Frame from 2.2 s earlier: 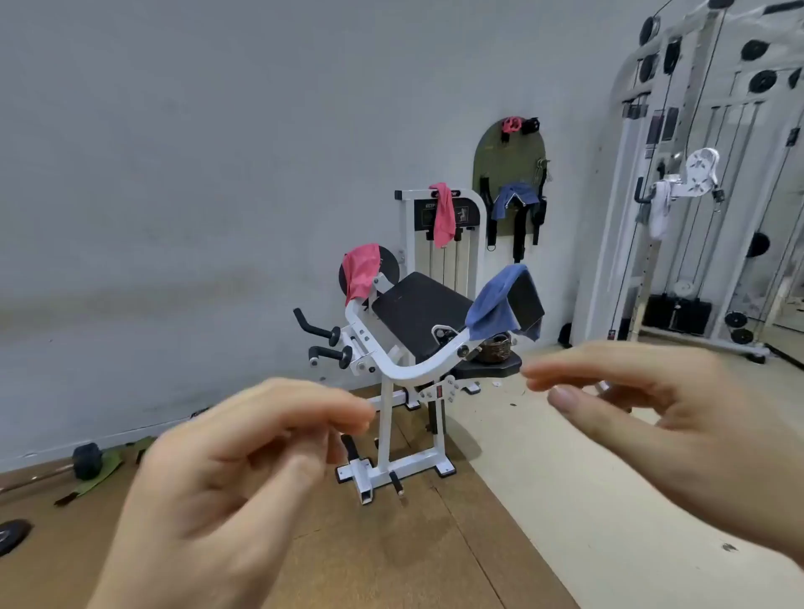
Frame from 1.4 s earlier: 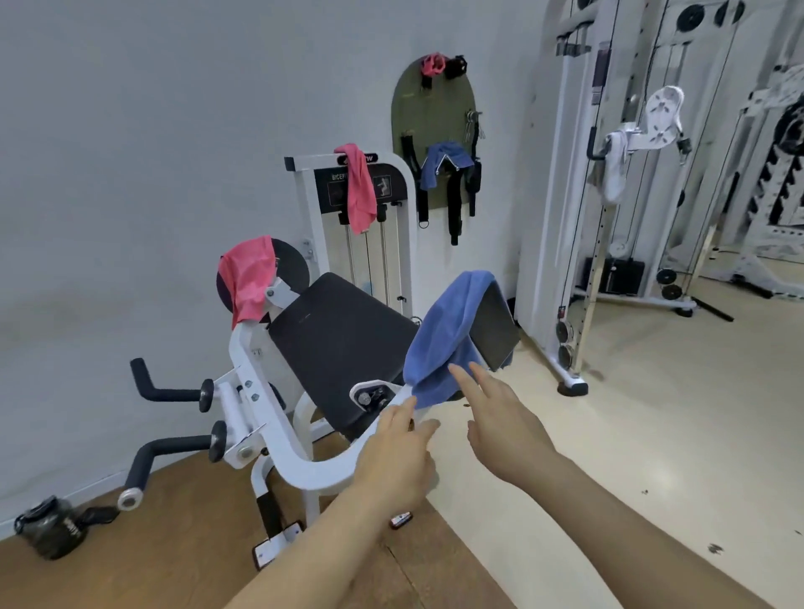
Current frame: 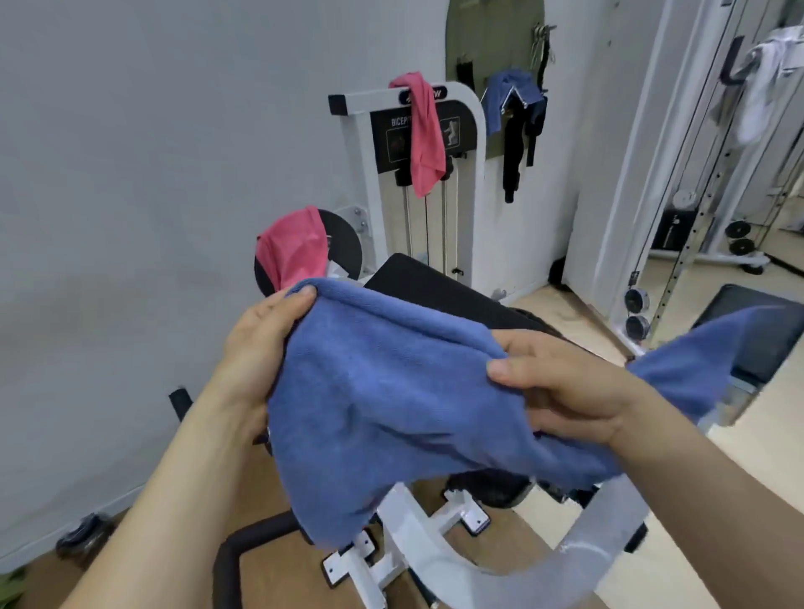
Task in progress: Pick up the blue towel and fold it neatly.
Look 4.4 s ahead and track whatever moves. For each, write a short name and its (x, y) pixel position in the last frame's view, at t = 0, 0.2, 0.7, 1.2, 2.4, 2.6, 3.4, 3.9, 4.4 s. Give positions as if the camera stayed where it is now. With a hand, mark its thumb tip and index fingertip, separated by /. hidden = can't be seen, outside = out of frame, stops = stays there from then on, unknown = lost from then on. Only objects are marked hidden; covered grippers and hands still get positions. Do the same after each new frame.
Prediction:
blue towel: (427, 396) (369, 451) (422, 396) (391, 346) (422, 321) (420, 318) (440, 321) (447, 355) (441, 355)
left hand: (319, 293)/(343, 300) (339, 295)/(320, 335) (326, 327)/(313, 345) (335, 245)/(337, 253) (457, 341)/(462, 319) (477, 367)/(480, 363) (505, 375)/(509, 375) (474, 301)/(483, 295) (478, 292)/(484, 289)
right hand: (486, 391)/(448, 382) (398, 403)/(391, 392) (436, 340)/(459, 335) (428, 324)/(432, 331) (499, 303)/(507, 299) (493, 341)/(509, 342) (549, 307)/(550, 311) (580, 352)/(580, 349) (609, 358)/(603, 346)

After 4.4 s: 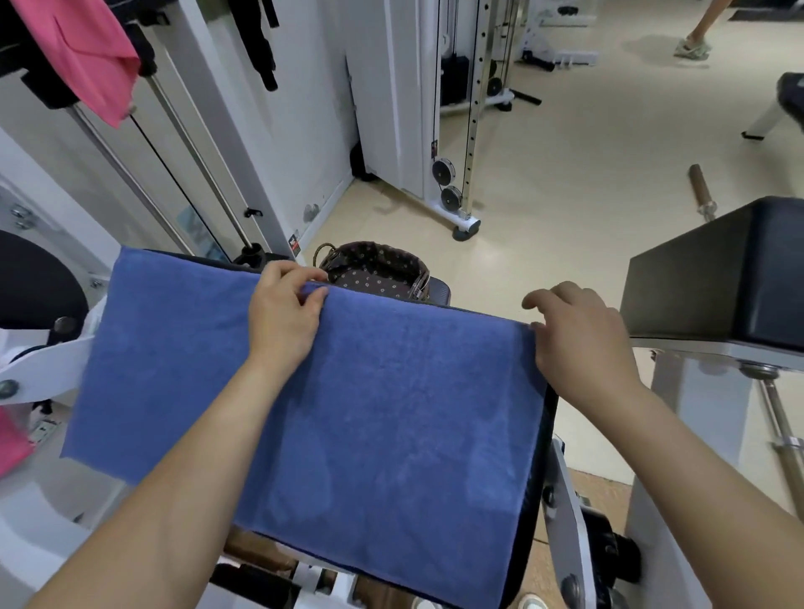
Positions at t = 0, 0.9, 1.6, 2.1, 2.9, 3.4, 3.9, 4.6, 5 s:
blue towel: (314, 421) (333, 415) (284, 424) (228, 412) (202, 378) (223, 375) (173, 382) (44, 428) (274, 429)
left hand: (321, 289)/(327, 280) (507, 543)/(501, 549) (351, 551)/(361, 505) (229, 490)/(241, 483) (87, 452)/(89, 447) (80, 448)/(88, 441) (29, 465)/(16, 462) outside (176, 304)/(183, 302)
right hand: (551, 328)/(533, 310) (542, 434)/(542, 446) (434, 289)/(422, 298) (320, 356)/(316, 347) (163, 243)/(161, 252) (127, 260)/(127, 260) (102, 244)/(106, 243) (173, 288)/(118, 294) (381, 332)/(366, 327)

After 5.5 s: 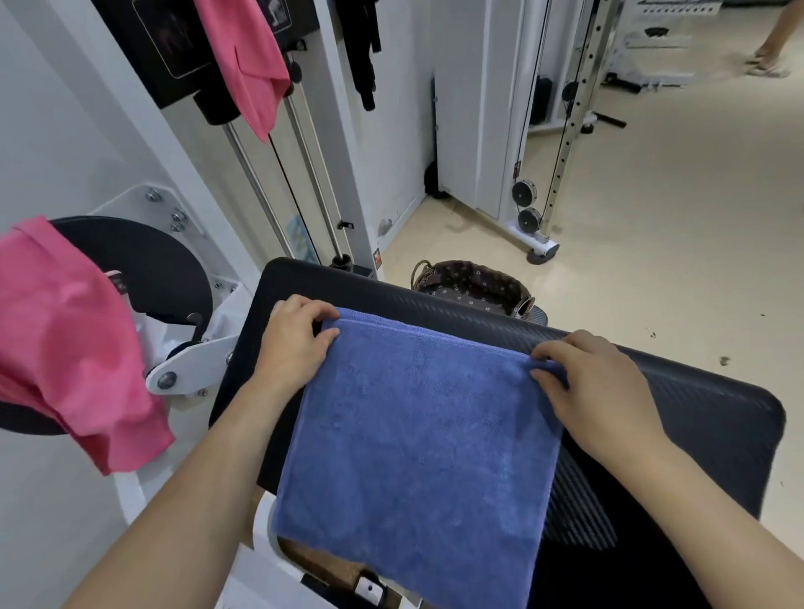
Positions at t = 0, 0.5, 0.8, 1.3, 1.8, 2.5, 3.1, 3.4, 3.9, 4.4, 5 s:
blue towel: (421, 452) (421, 448) (421, 447) (420, 447) (411, 416) (418, 402) (420, 406) (416, 404) (417, 367) (426, 361) (437, 365)
left hand: (334, 327)/(336, 314) (328, 328)/(331, 324) (337, 309)/(347, 301) (329, 311)/(337, 311) (328, 272)/(328, 256) (281, 478)/(273, 478) (269, 486)/(281, 474) (255, 486)/(271, 467) (307, 295)/(308, 289) (327, 278)/(330, 278) (332, 327)/(317, 318)
right hand: (542, 374)/(537, 364) (537, 373)/(531, 371) (532, 363)/(536, 369) (538, 356)/(542, 358) (531, 321)/(535, 317) (439, 586)/(443, 561) (459, 580)/(454, 563) (459, 575)/(451, 571) (524, 334)/(502, 327) (536, 323)/(526, 317) (537, 334)/(540, 328)

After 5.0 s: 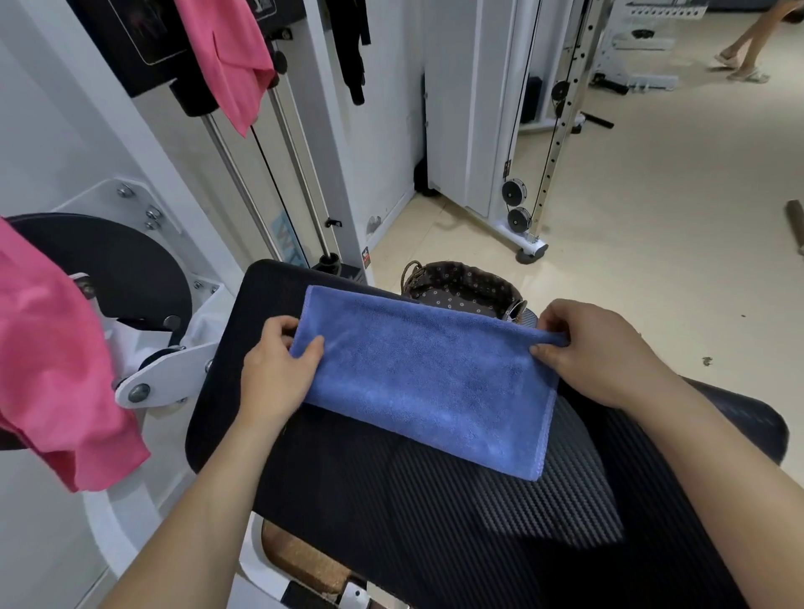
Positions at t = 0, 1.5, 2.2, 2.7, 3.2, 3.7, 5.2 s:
blue towel: (430, 377) (391, 420) (402, 420) (404, 401) (383, 464) (384, 443) (397, 422)
left hand: (319, 335)/(302, 326) (396, 586)/(395, 532) (327, 561)/(341, 537) (333, 561)/(344, 506) (307, 597)/(343, 589) (376, 419)/(385, 409) (360, 347)/(350, 339)
right hand: (534, 346)/(538, 340) (407, 391)/(395, 365) (403, 532)/(386, 506) (368, 525)/(371, 520) (414, 487)/(395, 460) (386, 460)/(400, 389) (433, 402)/(425, 386)

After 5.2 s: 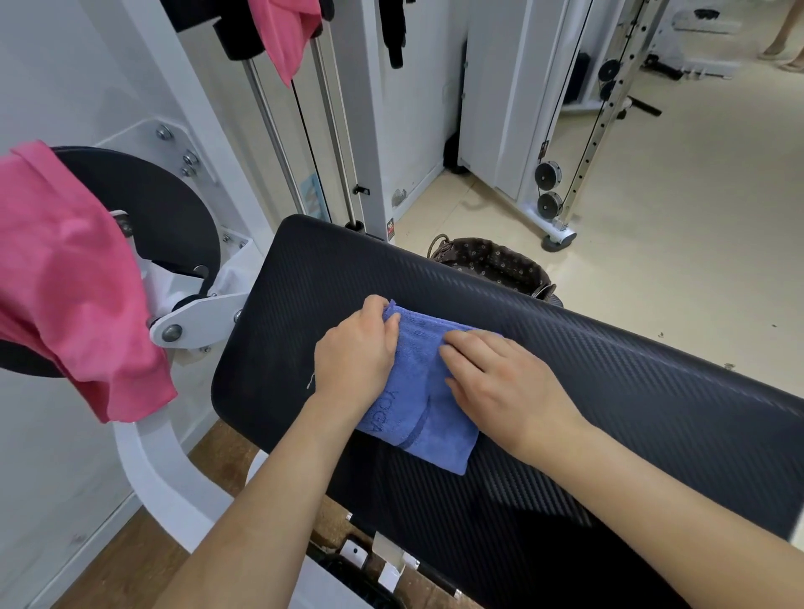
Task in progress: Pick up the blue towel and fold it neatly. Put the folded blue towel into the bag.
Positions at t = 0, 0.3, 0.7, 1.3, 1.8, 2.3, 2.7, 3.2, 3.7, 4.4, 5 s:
blue towel: (423, 387) (418, 376) (423, 378) (422, 383) (439, 527) (436, 505) (432, 494) (440, 474) outside hidden outside
left hand: (393, 308)/(382, 301) (417, 412)/(420, 381) (402, 452)/(420, 387) (375, 424)/(390, 391) (404, 592)/(412, 543) (392, 487)/(386, 502) (390, 468)/(356, 464) (416, 498)/(408, 469) outside/(581, 505) unknown
right hand: (462, 371)/(455, 354) (444, 392)/(454, 355) (427, 453)/(446, 404) (444, 446)/(456, 414) (477, 563)/(501, 565) (503, 509)/(482, 492) (503, 517)/(483, 476) (480, 507)/(465, 461) outside/(653, 557) unknown

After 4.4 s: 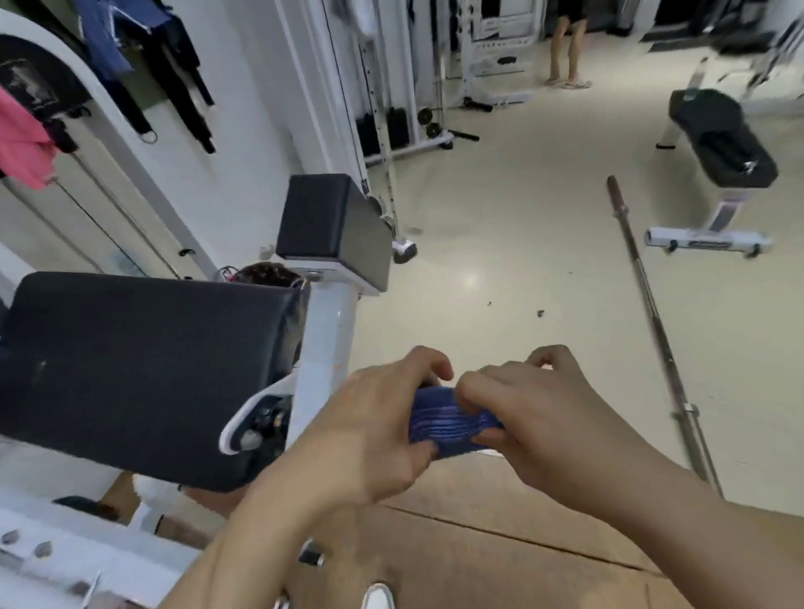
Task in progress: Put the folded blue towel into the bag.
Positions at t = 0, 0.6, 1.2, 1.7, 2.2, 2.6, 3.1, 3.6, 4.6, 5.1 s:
blue towel: (446, 421) (533, 247) (463, 169) (391, 169) (276, 236) (250, 277) (251, 286) (249, 291) (252, 286) (253, 277)
left hand: (437, 434)/(457, 373) (539, 289)/(532, 264) (466, 184)/(451, 154) (378, 174)/(373, 162) (266, 248)/(259, 239) (237, 291)/(233, 287) (245, 302)/(240, 297) (257, 314)/(251, 311) (255, 293)/(247, 292) (244, 286)/(243, 286)
right hand: (481, 447)/(472, 415) (544, 255)/(530, 211) (473, 172)/(459, 170) (398, 163)/(384, 164) (289, 228)/(278, 229) (279, 263)/(264, 265) (277, 276)/(268, 282) (274, 284)/(259, 285) (253, 276)/(254, 282) (249, 242)/(245, 248)

